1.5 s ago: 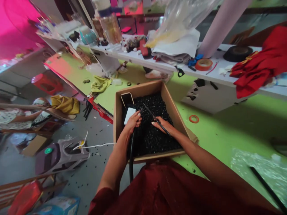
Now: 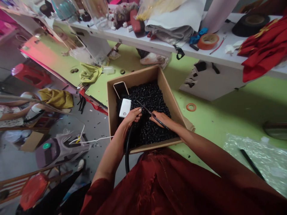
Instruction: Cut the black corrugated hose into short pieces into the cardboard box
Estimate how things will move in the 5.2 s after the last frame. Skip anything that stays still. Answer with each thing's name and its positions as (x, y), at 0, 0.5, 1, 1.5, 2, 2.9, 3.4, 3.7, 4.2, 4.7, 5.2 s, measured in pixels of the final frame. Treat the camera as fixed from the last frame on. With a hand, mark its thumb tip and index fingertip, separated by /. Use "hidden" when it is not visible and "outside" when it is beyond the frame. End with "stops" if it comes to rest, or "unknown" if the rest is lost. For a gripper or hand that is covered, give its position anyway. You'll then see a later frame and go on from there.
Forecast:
black scissors: (151, 113) (151, 114) (151, 110) (151, 110) (151, 107) (149, 110) (150, 112) (151, 114) (152, 114) (151, 110) (150, 112)
left hand: (143, 109)/(143, 110) (144, 110)/(143, 112) (140, 107)/(139, 106) (141, 106)/(140, 108) (141, 106)/(141, 105) (139, 107)/(140, 106) (142, 109)/(143, 109) (142, 111)/(140, 112) (140, 111)/(139, 112) (139, 107)/(140, 105) (139, 108)/(141, 105)
right hand: (151, 118)/(152, 118) (151, 118)/(152, 118) (148, 114)/(150, 111) (150, 115)/(152, 110) (149, 111)/(150, 108) (148, 116)/(149, 113) (149, 118)/(150, 118) (152, 119)/(152, 119) (152, 118)/(152, 117) (149, 114)/(151, 114) (147, 117)/(151, 114)

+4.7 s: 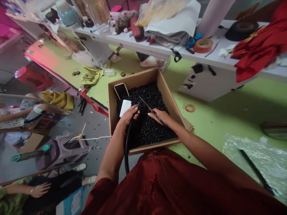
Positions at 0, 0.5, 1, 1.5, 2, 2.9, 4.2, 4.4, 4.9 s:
left hand: (139, 108)/(140, 106) (139, 108)/(141, 106) (140, 110)/(142, 109) (142, 112)/(142, 112) (142, 114)/(142, 115) (139, 110)/(138, 112) (140, 109)/(142, 108) (141, 109)/(142, 110) (142, 112)/(142, 114)
right hand: (149, 114)/(151, 115) (146, 117)/(150, 115) (147, 118)/(150, 117) (152, 120)/(153, 119) unknown

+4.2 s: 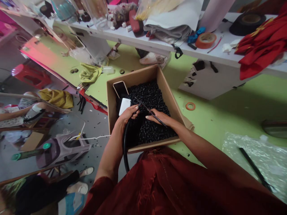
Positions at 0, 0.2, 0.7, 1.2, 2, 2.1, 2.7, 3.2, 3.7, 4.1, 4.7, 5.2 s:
right hand: (146, 118)/(149, 114) (148, 116)/(151, 116) (151, 119)/(152, 117) (151, 118)/(154, 116) (147, 116)/(152, 112) (147, 117)/(152, 112) (148, 117)/(151, 114) (151, 118)/(153, 116) (152, 118)/(153, 116) (151, 117)/(153, 115) (150, 114)/(153, 117) (153, 115)/(156, 114)

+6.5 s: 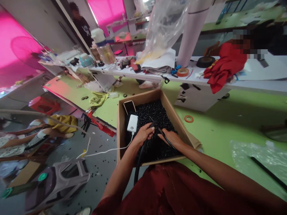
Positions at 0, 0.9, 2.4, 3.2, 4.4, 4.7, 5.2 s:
black corrugated hose: (141, 153) (141, 144) (147, 143) (146, 148) (146, 149) (146, 148) (144, 146)
black scissors: (162, 134) (165, 125) (169, 123) (169, 131) (168, 134) (168, 132) (170, 127)
left hand: (155, 128)/(155, 127) (153, 122)/(153, 120) (158, 122)/(157, 119) (161, 127)/(162, 125) (163, 130)/(162, 131) (162, 129)/(161, 130) (158, 124)/(158, 124)
right hand: (159, 135)/(162, 134) (161, 128)/(161, 128) (166, 128)/(166, 124) (166, 138)/(166, 131) (172, 140)/(170, 139) (171, 138)/(170, 138) (168, 132)/(168, 133)

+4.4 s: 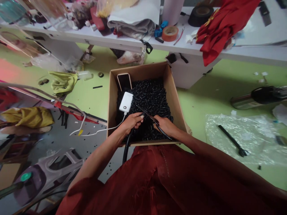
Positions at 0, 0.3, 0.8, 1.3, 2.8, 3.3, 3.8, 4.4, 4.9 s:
black scissors: (152, 118) (152, 116) (154, 112) (151, 113) (150, 118) (153, 112) (151, 112) (152, 116) (151, 115)
left hand: (146, 117)/(145, 117) (145, 115)/(144, 116) (139, 112)/(140, 111) (139, 110)/(140, 108) (141, 113)/(140, 116) (140, 114)/(140, 112) (140, 109)/(140, 107) (142, 111)/(143, 109) (143, 112)/(144, 110)
right hand: (156, 125)/(154, 124) (155, 122)/(154, 122) (152, 117)/(152, 118) (149, 122)/(150, 113) (153, 123)/(152, 122) (153, 118)/(151, 116) (149, 120)/(150, 114) (148, 123)/(148, 117) (152, 121)/(151, 120)

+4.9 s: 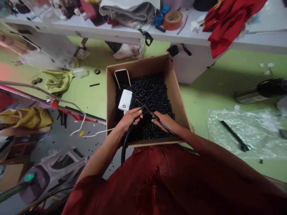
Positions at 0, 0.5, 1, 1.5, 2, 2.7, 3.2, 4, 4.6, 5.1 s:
black corrugated hose: (127, 136) (127, 137) (127, 137) (129, 135) (127, 134) (125, 130) (126, 134) (129, 133) stops
black scissors: (152, 114) (152, 114) (151, 113) (158, 108) (160, 106) (161, 104) (160, 105) (156, 108) stops
left hand: (144, 111)/(145, 109) (144, 111)/(144, 110) (140, 111)/(144, 109) (137, 107)/(138, 105) (137, 101)/(137, 97) (140, 97)/(142, 97) (143, 102)/(142, 97) (143, 97)/(141, 98) (145, 99)/(143, 100) (146, 101)/(145, 102)
right hand: (153, 120)/(152, 118) (155, 120)/(154, 119) (154, 119)/(154, 118) (156, 115)/(156, 114) (157, 112)/(158, 112) (158, 111)/(158, 110) (157, 112)/(158, 110) (152, 116)/(154, 111) (151, 116)/(152, 112) (152, 115)/(153, 113)

